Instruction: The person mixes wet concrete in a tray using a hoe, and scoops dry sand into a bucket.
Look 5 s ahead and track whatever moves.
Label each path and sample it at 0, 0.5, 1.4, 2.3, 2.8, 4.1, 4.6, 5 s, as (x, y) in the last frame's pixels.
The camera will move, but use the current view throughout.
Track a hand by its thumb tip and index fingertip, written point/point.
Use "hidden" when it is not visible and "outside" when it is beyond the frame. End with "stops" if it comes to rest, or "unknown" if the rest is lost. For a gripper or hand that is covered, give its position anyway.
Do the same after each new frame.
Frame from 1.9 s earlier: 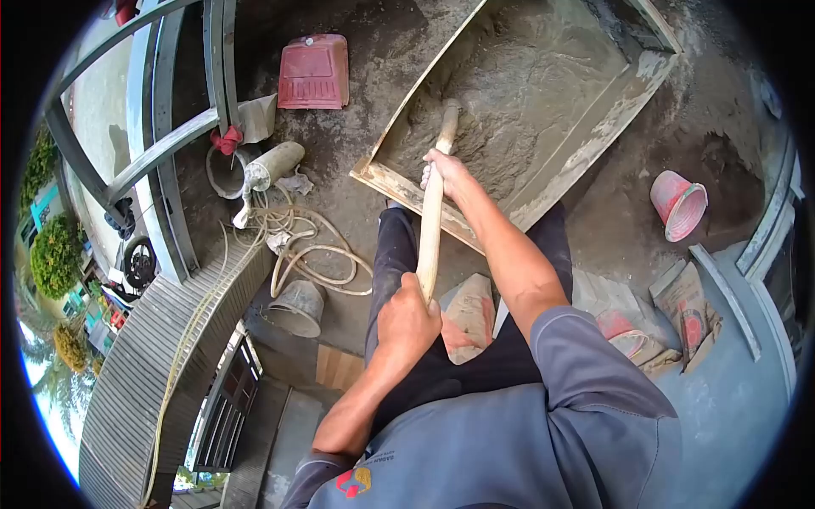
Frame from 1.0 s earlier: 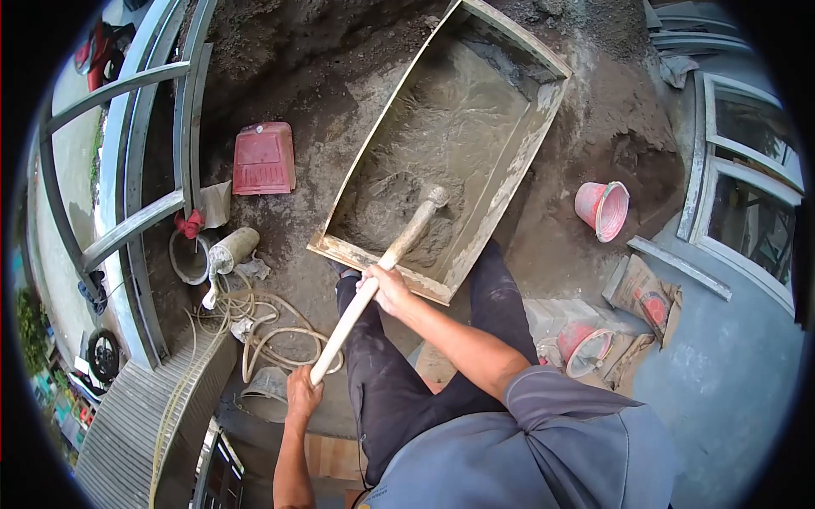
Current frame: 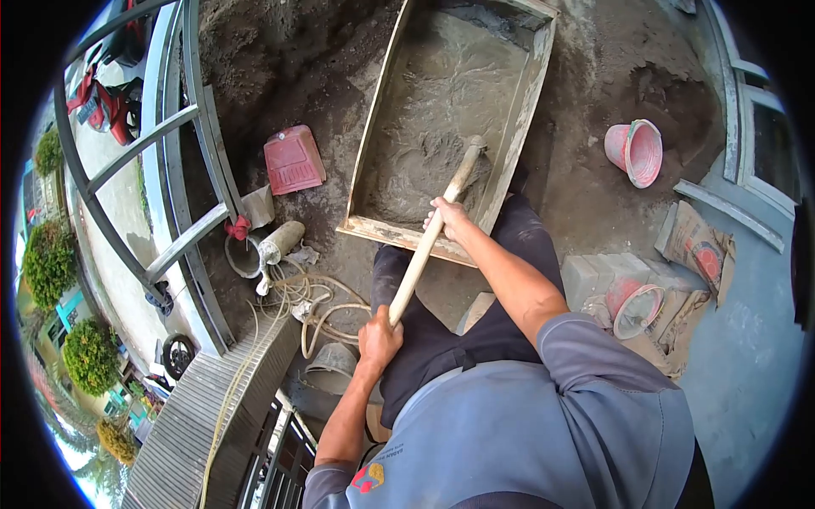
wooden-handled hoe: (439, 216) (410, 221) (427, 233) (463, 232) (457, 228) (486, 161) (582, 67) (639, 54)
left hand: (398, 323)/(387, 315) (382, 293)/(375, 285) (411, 277)/(392, 269) (442, 276)/(427, 271) (436, 276)/(425, 276) (517, 225)/(515, 228) (616, 101)/(611, 106) (677, 78)/(675, 83)
right hand: (431, 198)/(430, 205) (593, 243)/(592, 247) (600, 303)/(595, 302) (635, 338)/(628, 336) (633, 335)/(627, 334) (690, 215)/(686, 218) (703, 59)/(700, 64) outside

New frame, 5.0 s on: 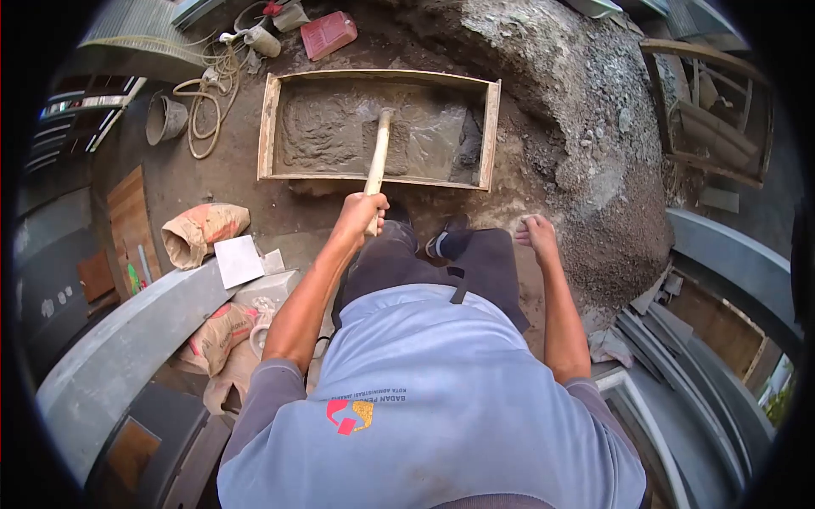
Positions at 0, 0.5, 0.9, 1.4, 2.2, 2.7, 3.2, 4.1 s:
wooden-handled hoe: (378, 162) (435, 144) (437, 115) (457, 125) (451, 133) (391, 138) (377, 146) (430, 138)
left hand: (385, 203)/(383, 206) (475, 208)/(468, 212) (499, 130)/(495, 135) (518, 128)/(516, 133) (481, 113)/(483, 122) (456, 195)/(448, 192) (458, 206)/(451, 204) (502, 149)/(497, 150)
right hand: (526, 217)/(521, 220) (416, 129)/(424, 135) (405, 113)/(413, 113) (432, 127)/(441, 126) (440, 144)/(444, 141) (382, 129)/(384, 131) (359, 148)/(364, 146) (405, 140)/(412, 138)

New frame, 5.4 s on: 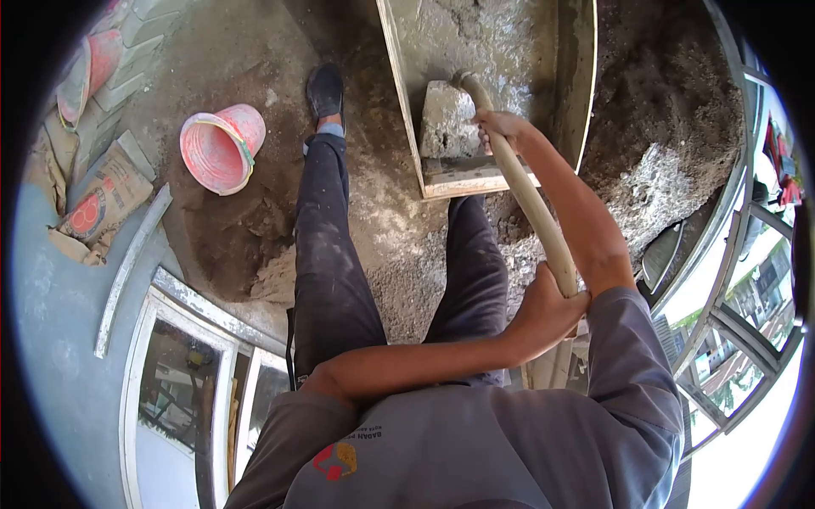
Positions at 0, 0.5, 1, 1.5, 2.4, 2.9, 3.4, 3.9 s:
wooden-handled hoe: (502, 150) (493, 70) (459, 48) (570, 87) (557, 176) (547, 164) (572, 125) (467, 46)
left hand: (591, 293)/(566, 282) (438, 245)/(435, 231) (447, 224)/(451, 213) (573, 242)/(569, 232) (581, 292)/(577, 288) (606, 274)/(596, 266) (596, 360)/(584, 305) (401, 179)/(402, 171)
right hand: (472, 120)/(479, 126) (484, 39)/(489, 44) (443, 19)/(450, 27) (549, 33)/(556, 43) (539, 137)/(543, 147) (518, 129)/(523, 134) (544, 60)/(545, 70) (461, 7)/(467, 13)

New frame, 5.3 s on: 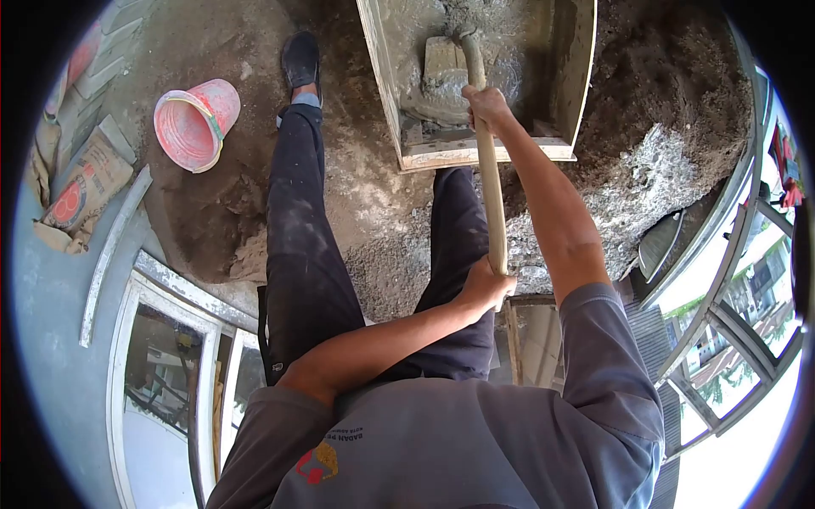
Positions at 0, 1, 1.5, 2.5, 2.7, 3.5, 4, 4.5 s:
wooden-handled hoe: (484, 134) (467, 105) (473, 41) (449, 135) (458, 106) (557, 32) (570, 102) (542, 147)
left hand: (513, 283)/(507, 271) (551, 257)/(541, 236) (427, 230)/(430, 211) (474, 304)/(475, 305) (484, 277)/(485, 278) (572, 194)/(570, 184) (591, 249)/(587, 242) (567, 285)/(561, 280)
right hand: (463, 93)/(468, 105) (447, 86)/(454, 91) outside (434, 109)/(441, 126) (442, 83)/(448, 101) outside (548, 59)/(554, 73) (523, 109)/(526, 123)

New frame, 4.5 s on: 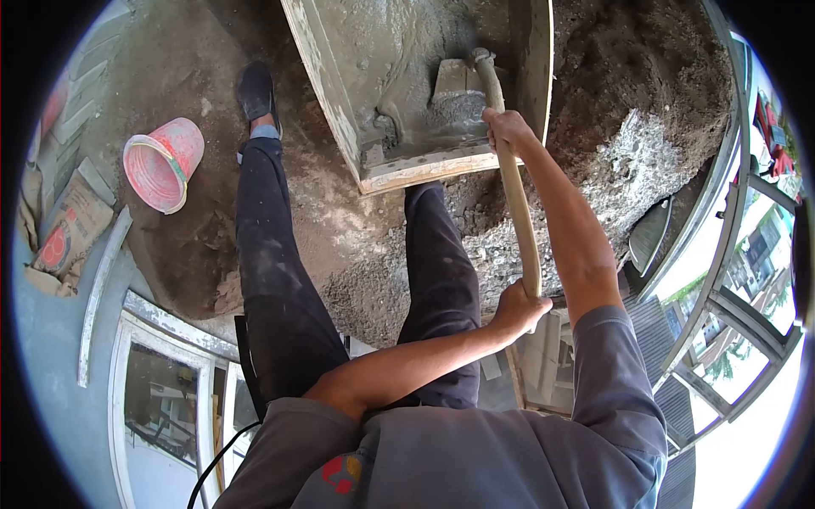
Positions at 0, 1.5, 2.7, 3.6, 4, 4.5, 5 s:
wooden-handled hoe: (504, 153) (426, 143) outside outside (429, 28) outside (410, 23)
left hand: (545, 301)/(538, 296) (485, 306)/(484, 303) (455, 173)/(444, 159) (402, 91)/(377, 78) (393, 234)/(375, 217) (404, 129)/(380, 114) (388, 179)/(366, 164)
right hand: (482, 113)/(487, 129) (402, 111)/(416, 129) outside outside outside outside outside

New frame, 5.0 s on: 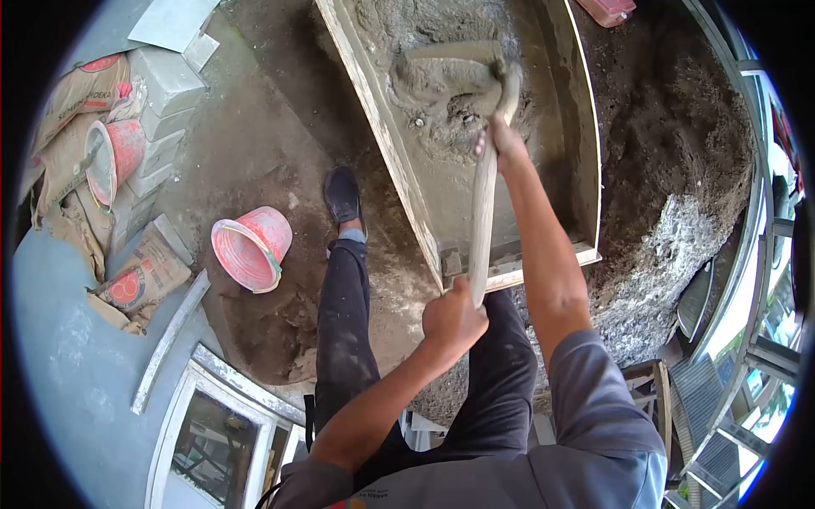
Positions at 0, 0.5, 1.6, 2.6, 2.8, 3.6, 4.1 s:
wooden-handled hoe: (488, 165) (478, 190) (492, 96) (467, 154) (471, 60) (507, 118) (513, 66)
left hand: (477, 307)/(460, 295) (457, 344)/(439, 327) (464, 248)/(448, 227) (461, 313)/(444, 294) (448, 213)/(431, 194) (483, 268)/(469, 248) (527, 193)/(525, 186)
right hand: (489, 115)/(485, 125) (479, 151)/(476, 159) (496, 43)/(490, 51) (463, 120)/(462, 129) (476, 18)/(467, 19) (508, 82)/(503, 91) (496, 20)/(510, 21)

